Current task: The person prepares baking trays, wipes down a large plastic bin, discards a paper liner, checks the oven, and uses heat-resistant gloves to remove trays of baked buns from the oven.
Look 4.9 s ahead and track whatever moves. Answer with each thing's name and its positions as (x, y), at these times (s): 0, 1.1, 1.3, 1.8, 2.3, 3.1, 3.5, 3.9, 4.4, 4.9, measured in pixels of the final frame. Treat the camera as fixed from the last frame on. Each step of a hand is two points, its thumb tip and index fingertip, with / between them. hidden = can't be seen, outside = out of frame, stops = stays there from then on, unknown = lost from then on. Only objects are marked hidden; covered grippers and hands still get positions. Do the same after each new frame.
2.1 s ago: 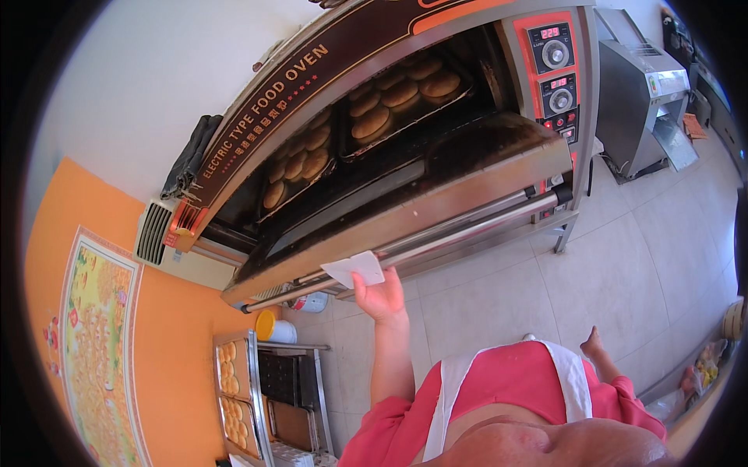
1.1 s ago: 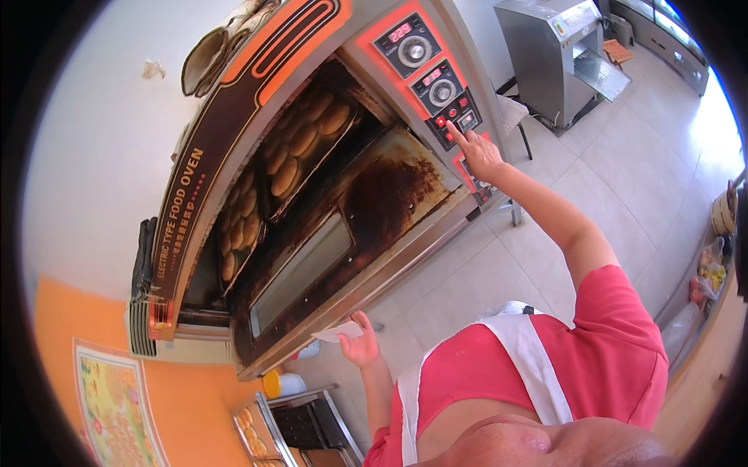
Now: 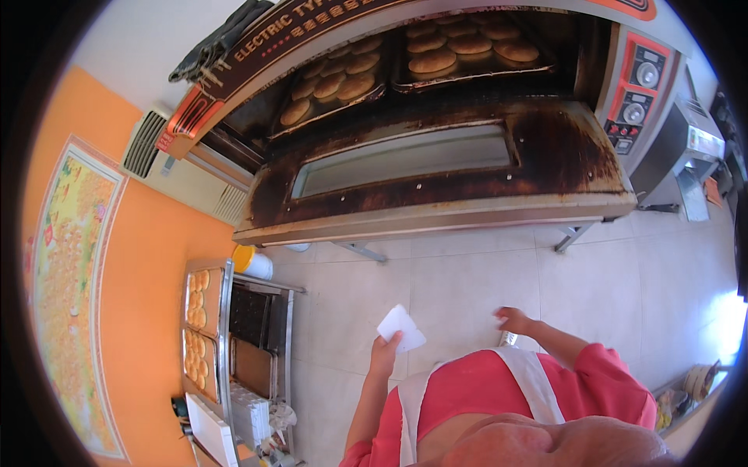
white plastic dough scraper: (401, 328) (250, 341) (235, 337) (259, 396) (237, 420) (202, 404) (210, 417) (210, 426) (199, 428) (208, 427)
large white plastic bin: (210, 430) (210, 430) (210, 430) (210, 430) (210, 430) (231, 427) (224, 427) (220, 428) stops
left hand: (397, 334)/(399, 330) (239, 343)/(247, 339) (230, 339)/(237, 337) (256, 391)/(264, 391) (239, 422)/(246, 421) (241, 463)/outside (241, 458)/(239, 461) stops
right hand: (498, 328)/(497, 319) (270, 346)/(274, 348) (266, 297)/(265, 298) (274, 265)/(269, 256) (250, 420)/(236, 415) (202, 403)/(202, 401) (206, 415)/(207, 414) (209, 423)/(209, 425) (198, 428)/(196, 427) (210, 431)/(207, 428)

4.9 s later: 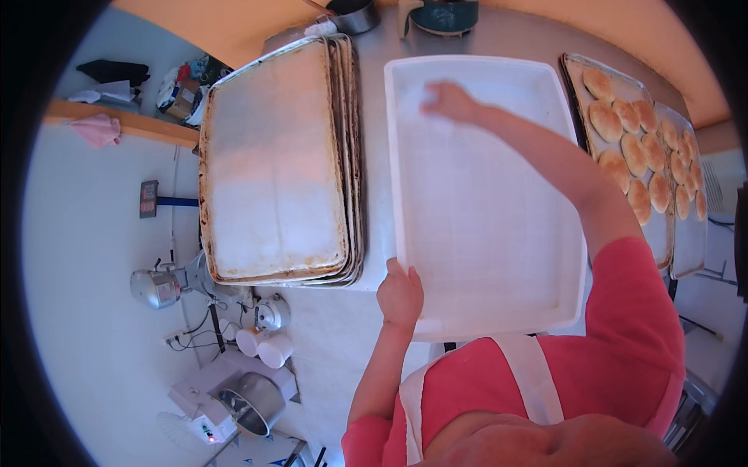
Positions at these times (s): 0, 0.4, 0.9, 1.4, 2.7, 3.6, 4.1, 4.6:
white plastic dough scraper: (425, 105) (416, 126) (447, 270) (438, 268) (423, 279) (620, 370) (625, 410) (668, 376)
large white plastic bin: (485, 196) (482, 202) (484, 210) (487, 214) (482, 216) (554, 190) stops
left hand: (412, 270)/(398, 267) (409, 263)/(398, 265) (403, 254)/(400, 254) (400, 274)/(406, 258) (376, 276)/(400, 257) (567, 325)/(567, 319) (618, 370)/(610, 371) (669, 351)/(662, 353)
right hand: (422, 118)/(419, 99) (423, 134)/(414, 125) (463, 276)/(461, 270) (446, 276)/(450, 261) (422, 276)/(419, 269) (624, 376)/(630, 355) (628, 415)/(628, 406) (669, 380)/(669, 374)

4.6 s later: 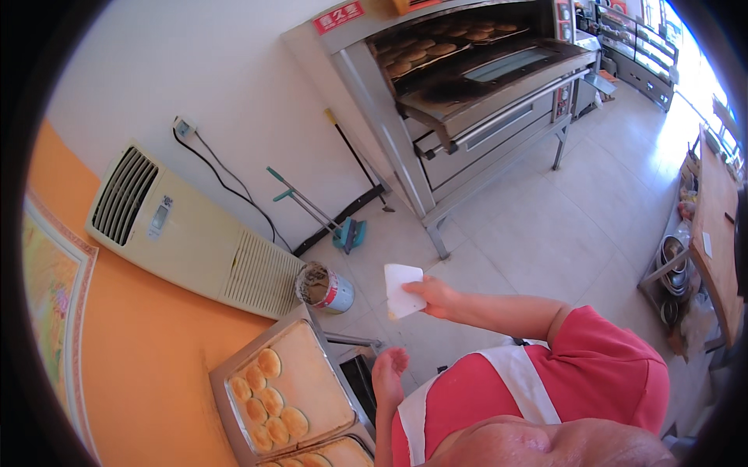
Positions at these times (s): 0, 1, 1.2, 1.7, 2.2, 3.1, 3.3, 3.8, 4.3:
white plastic dough scraper: (403, 290) (289, 254) (287, 262) (251, 251) (262, 274) outside hidden hidden hidden
left hand: (385, 356)/(396, 350) (283, 266)/(286, 264) (276, 267)/(279, 268) (239, 254)/(241, 254) (254, 281)/(254, 281) outside outside (383, 339)/(375, 316) (457, 236)/(460, 225)
right hand: (403, 286)/(400, 282) (290, 254)/(293, 254) (274, 243)/(273, 239) (256, 245)/(259, 247) (286, 246)/(271, 242) (413, 338)/(415, 339) (413, 367)/(411, 370) (408, 356)/(373, 343) (521, 54)/(507, 41)

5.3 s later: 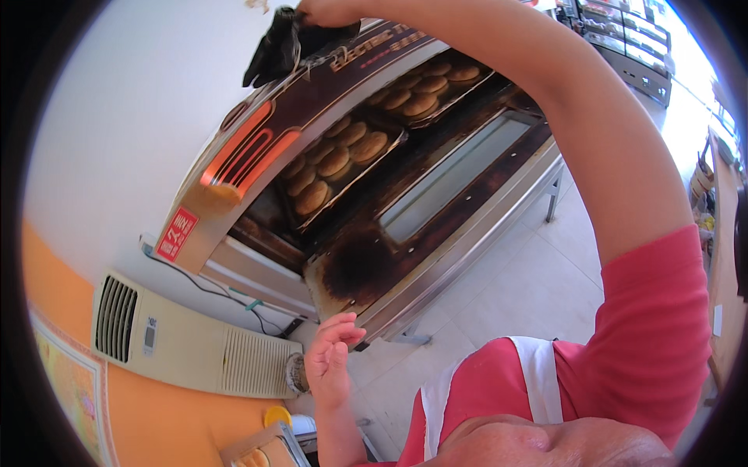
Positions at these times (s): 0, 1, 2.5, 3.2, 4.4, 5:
baking tray of golden buns: (427, 91) (427, 91) (430, 90) (536, 110) (536, 121) (536, 121)
black oven mitt: (278, 49) (648, 186) (458, 386) (577, 226) (669, 174) (662, 160)
black oven mitt: (321, 37) (661, 168) (471, 91) (615, 123) (687, 194) (681, 181)
round golden bun: hidden hidden (434, 80) (434, 80) (502, 118) (540, 100)
left hand: (344, 345)/(353, 330) (624, 186)/(622, 183) (413, 365)/(409, 331) (584, 201)/(561, 183) (517, 120)/(501, 98) (548, 104)/(546, 101)
right hand: (312, 20)/(321, 16) (639, 181)/(638, 182) (453, 96)/(455, 91) (589, 151)/(587, 138) (676, 171)/(667, 169) (675, 162)/(666, 162)

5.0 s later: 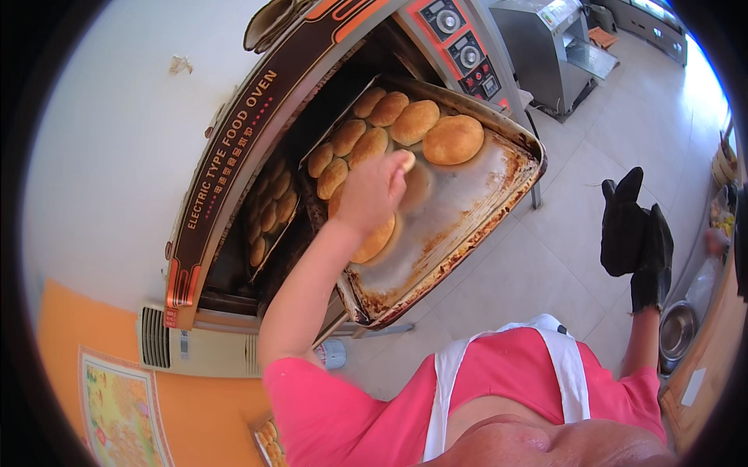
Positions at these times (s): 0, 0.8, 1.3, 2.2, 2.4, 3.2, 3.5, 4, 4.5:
baking tray of golden buns: (415, 193) (415, 193) (415, 193) (430, 259) (422, 284) (392, 315) (394, 356) (395, 366) (360, 367)
black oven mitt: (622, 224) (547, 230) (343, 404) (360, 395) (371, 407) (421, 435) (454, 466) outside outside
black oven mitt: (652, 259) (636, 148) (633, 177) (621, 230) (615, 241) (541, 203) (515, 209) (489, 207) (492, 214)
round golden bun: (401, 163) (416, 360) stops
left hand: (401, 176)/(407, 164) (467, 314)/(483, 293) (325, 403)/(339, 384) (332, 359)/(359, 330) (351, 371)/(366, 344) (391, 408)/(380, 393) (411, 444)/(393, 427) (458, 461)/(447, 450) (421, 455)/(427, 442)
right hand: (663, 212)/(644, 212) (561, 180)/(555, 182) (505, 202)/(502, 200) (590, 213)/(577, 196) (575, 244)/(558, 204) (514, 205)/(498, 201) (493, 217)/(476, 217) (455, 231)/(446, 235) (468, 234)/(459, 240)

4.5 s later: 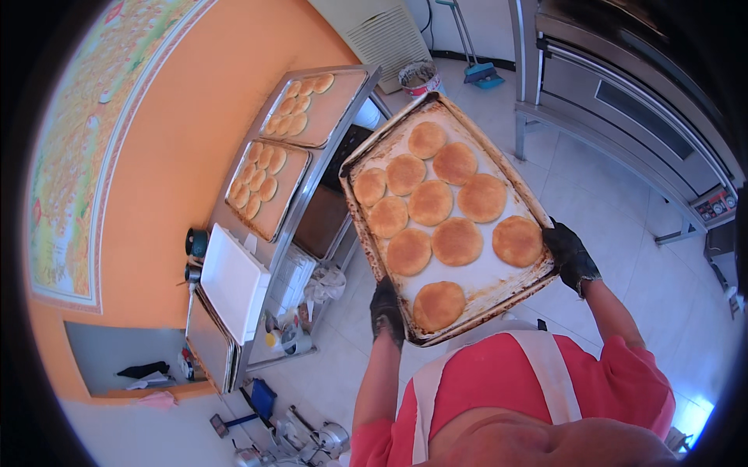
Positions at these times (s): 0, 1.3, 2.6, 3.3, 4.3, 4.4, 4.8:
baking tray of golden buns: (446, 216) (404, 177) (358, 176) (358, 176) (358, 176) hidden hidden
black oven mitt: (387, 311) (372, 279) (391, 252) (439, 240) (616, 254) (637, 283) (702, 361)
black oven mitt: (569, 255) (513, 229) (602, 257) hidden hidden (672, 409) (680, 433)
left hand: (390, 281)/(398, 277) (375, 258)/(381, 259) (403, 235)/(414, 233) (446, 213)/(453, 204) (624, 260)/(635, 263) (646, 291)/(655, 297) (702, 332)/(700, 344)
right hand: (553, 242)/(547, 236) (492, 211)/(497, 211) (584, 227)/(597, 200) (693, 80)/(698, 80) unknown

